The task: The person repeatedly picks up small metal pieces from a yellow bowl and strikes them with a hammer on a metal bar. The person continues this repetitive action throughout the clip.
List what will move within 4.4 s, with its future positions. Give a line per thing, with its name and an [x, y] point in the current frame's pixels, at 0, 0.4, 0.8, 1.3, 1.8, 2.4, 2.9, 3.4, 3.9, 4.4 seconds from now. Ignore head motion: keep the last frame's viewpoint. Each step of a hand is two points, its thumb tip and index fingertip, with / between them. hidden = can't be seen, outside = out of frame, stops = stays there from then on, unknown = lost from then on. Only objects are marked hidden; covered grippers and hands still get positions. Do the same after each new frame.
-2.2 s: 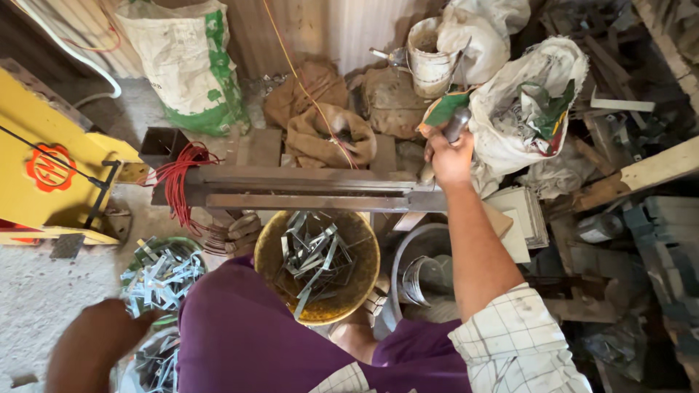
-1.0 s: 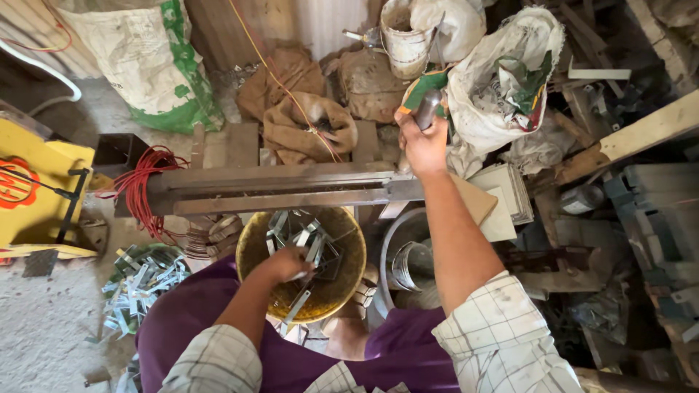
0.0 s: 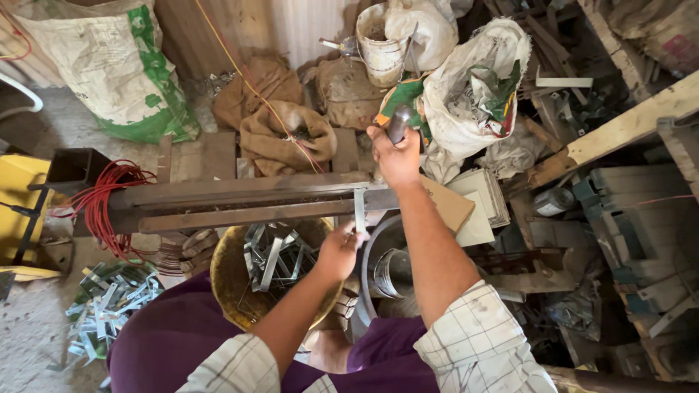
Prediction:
steel lever handle: [395, 131] [393, 129] [392, 129] [398, 227] [398, 235] [391, 125] [390, 127] [383, 254] [396, 158] [401, 128]
galvanized metal strip: [359, 213] [358, 207] [354, 208] [356, 214] [352, 217] [355, 237] [354, 208] [354, 213] [350, 241] hidden
left hand: [359, 235]/[365, 228] [358, 230]/[361, 223] [355, 228]/[359, 223] [352, 228]/[342, 216] [359, 260]/[357, 254] [345, 252]/[350, 254] [356, 226]/[356, 231] [353, 224]/[351, 229] [355, 231]/[353, 230] [215, 317]/[211, 317]
right hand: [371, 129]/[375, 134] [368, 128]/[376, 139] [368, 126]/[376, 139] [377, 214]/[384, 219] [375, 222]/[386, 227] [369, 132]/[373, 134] [366, 133]/[373, 142] [364, 247]/[376, 246] [373, 150]/[381, 154] [378, 129]/[378, 136]

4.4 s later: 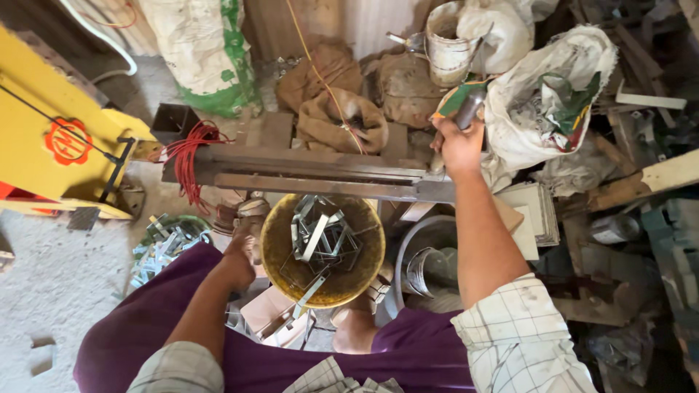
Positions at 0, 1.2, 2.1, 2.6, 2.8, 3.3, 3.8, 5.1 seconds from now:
steel lever handle: [462, 120] [463, 120] [453, 118] [451, 121] [451, 120] [442, 228] [436, 238] [449, 117]
galvanized metal strip: [310, 293] [316, 286] [385, 206] [399, 196] [399, 194] [406, 199] [401, 203] [395, 198]
left hand: [254, 277]/[250, 276] [310, 296]/[299, 292] [383, 228]/[380, 224] [400, 216]/[395, 213] [401, 214]/[397, 210] [402, 212]/[396, 209] [405, 240]/[404, 230] [394, 218]/[397, 218]
right hand: [438, 119]/[437, 126] [441, 117]/[438, 121] [430, 117]/[430, 124] [429, 120]/[434, 133] [427, 120]/[432, 132] [421, 215]/[431, 215] [419, 229]/[429, 227] [429, 119]/[428, 126]

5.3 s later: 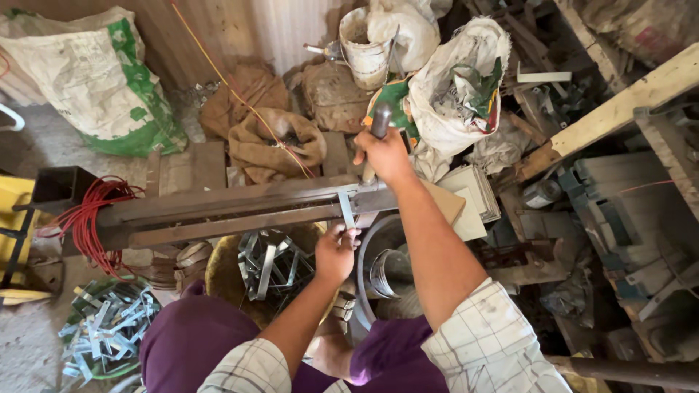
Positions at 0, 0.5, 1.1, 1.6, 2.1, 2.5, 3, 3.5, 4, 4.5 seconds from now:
steel lever handle: [378, 131] [377, 140] [379, 265] [385, 130] [382, 116] [402, 123] [399, 147] [390, 151] [387, 151] [377, 127]
galvanized metal strip: [347, 213] [347, 211] [351, 224] [353, 255] outside hidden hidden hidden hidden hidden
galvanized metal strip: [265, 271] [265, 271] [265, 271] [265, 271] [265, 271] [265, 271] [265, 271] [275, 255] [349, 265] [342, 211]
left hand: [352, 230]/[356, 230] [350, 230]/[352, 229] [352, 242]/[346, 240] [356, 258]/[352, 260] outside [82, 352]/[75, 350] [275, 275]/[274, 247] [284, 277]/[278, 268] [337, 275]/[340, 267] [340, 231]/[340, 229]
right hand: [360, 136]/[358, 144] [359, 143]/[360, 152] [357, 258]/[370, 250] [366, 104]/[371, 128] [369, 95]/[371, 100] [383, 98]/[396, 105] [383, 122]/[391, 139] [374, 128]/[382, 145] [370, 129]/[379, 145] [355, 104]/[364, 120]

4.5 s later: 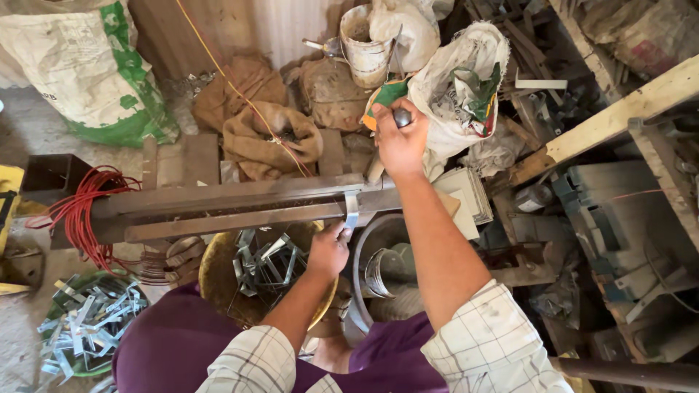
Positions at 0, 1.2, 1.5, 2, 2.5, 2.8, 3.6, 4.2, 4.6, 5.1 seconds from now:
steel lever handle: [396, 129] [407, 221] [388, 267] [403, 189] [396, 119] [393, 120] [392, 124] [390, 267] [403, 152] [402, 125]
galvanized metal strip: [352, 212] [353, 215] [357, 222] [353, 217] [362, 260] [354, 209] [350, 209] [353, 220] [365, 264] outside
left hand: [347, 231]/[347, 229] [348, 229]/[348, 224] [354, 257]/[356, 250] [363, 261]/[361, 258] [356, 254]/[362, 255] [349, 229]/[353, 227] [348, 224]/[344, 225] [355, 235]/[345, 235] [373, 258]/[369, 257] [88, 392]/outside
right hand: [376, 105]/[384, 121] [387, 209]/[398, 220] [375, 283]/[385, 282] [383, 175]/[385, 184] [374, 103]/[378, 120] [370, 105]/[377, 122] [369, 108]/[371, 124] [376, 279]/[386, 280] [388, 138]/[386, 152] [383, 110]/[384, 121]

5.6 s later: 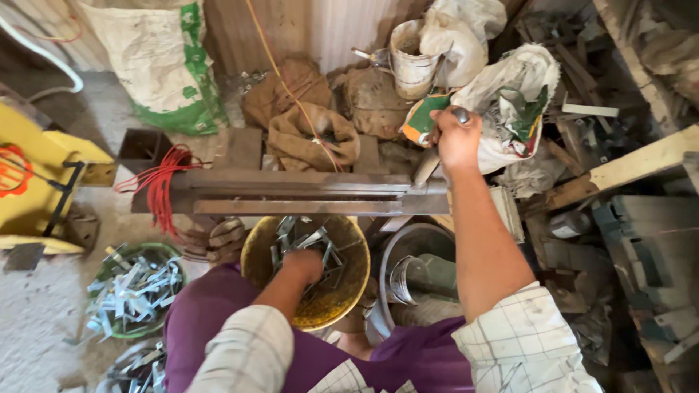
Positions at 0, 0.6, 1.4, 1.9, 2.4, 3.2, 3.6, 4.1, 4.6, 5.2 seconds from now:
steel lever handle: [453, 128] [445, 128] [441, 128] [442, 127] [445, 200] [445, 190] [442, 136] [440, 138] [442, 160] [430, 260]
galvanized metal strip: hidden [366, 264] [389, 216] [383, 214] [382, 212] [383, 209] [411, 247] [382, 219] [382, 218] [385, 223]
left hand: [312, 270]/[312, 268] [350, 272]/[355, 263] [380, 244]/[386, 239] [375, 236]/[380, 233] [373, 236]/[377, 233] [391, 253]/[389, 249] [397, 256]/[399, 254] [376, 243]/[379, 239] [375, 238]/[380, 233] [384, 243]/[381, 239]
right hand: [436, 111]/[440, 126] [428, 113]/[426, 125] [424, 112]/[423, 126] [424, 112]/[422, 125] [428, 183]/[431, 195] [428, 180]/[431, 192] [425, 126]/[426, 138] [423, 128]/[426, 140] [424, 150]/[427, 161] [414, 258]/[418, 260]

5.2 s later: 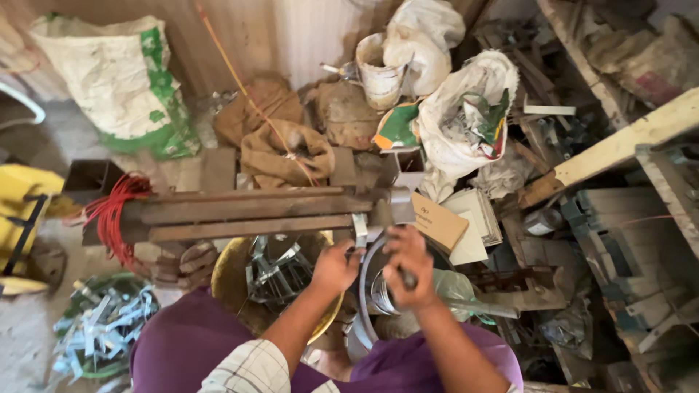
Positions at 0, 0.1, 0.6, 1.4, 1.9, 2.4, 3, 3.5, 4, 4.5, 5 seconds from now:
steel lever handle: [402, 264] [412, 229] [410, 135] [411, 130] [406, 131] [403, 132] [407, 159] [395, 265] [410, 160] [404, 141] [404, 140]
galvanized metal strip: hidden hidden hidden hidden [365, 241] [363, 219] [358, 215] [361, 222] [369, 219] [363, 235] [360, 220]
left hand: [360, 250]/[357, 246] [366, 248]/[361, 246] [158, 320]/[137, 326] [301, 281]/[301, 273] [359, 268]/[361, 259] [363, 241]/[365, 234] [361, 234]/[360, 228] [364, 263]/[366, 255] [387, 268]/[382, 267] [359, 264]/[361, 259] [357, 244]/[360, 244]
right hand: [385, 264]/[390, 265] [393, 223]/[397, 227] [390, 116]/[393, 130] [392, 114]/[397, 131] [388, 114]/[390, 128] [382, 115]/[386, 132] [388, 141]/[391, 155] [377, 277]/[389, 279] [389, 148]/[393, 166] [385, 127]/[390, 143] [385, 127]/[388, 141]

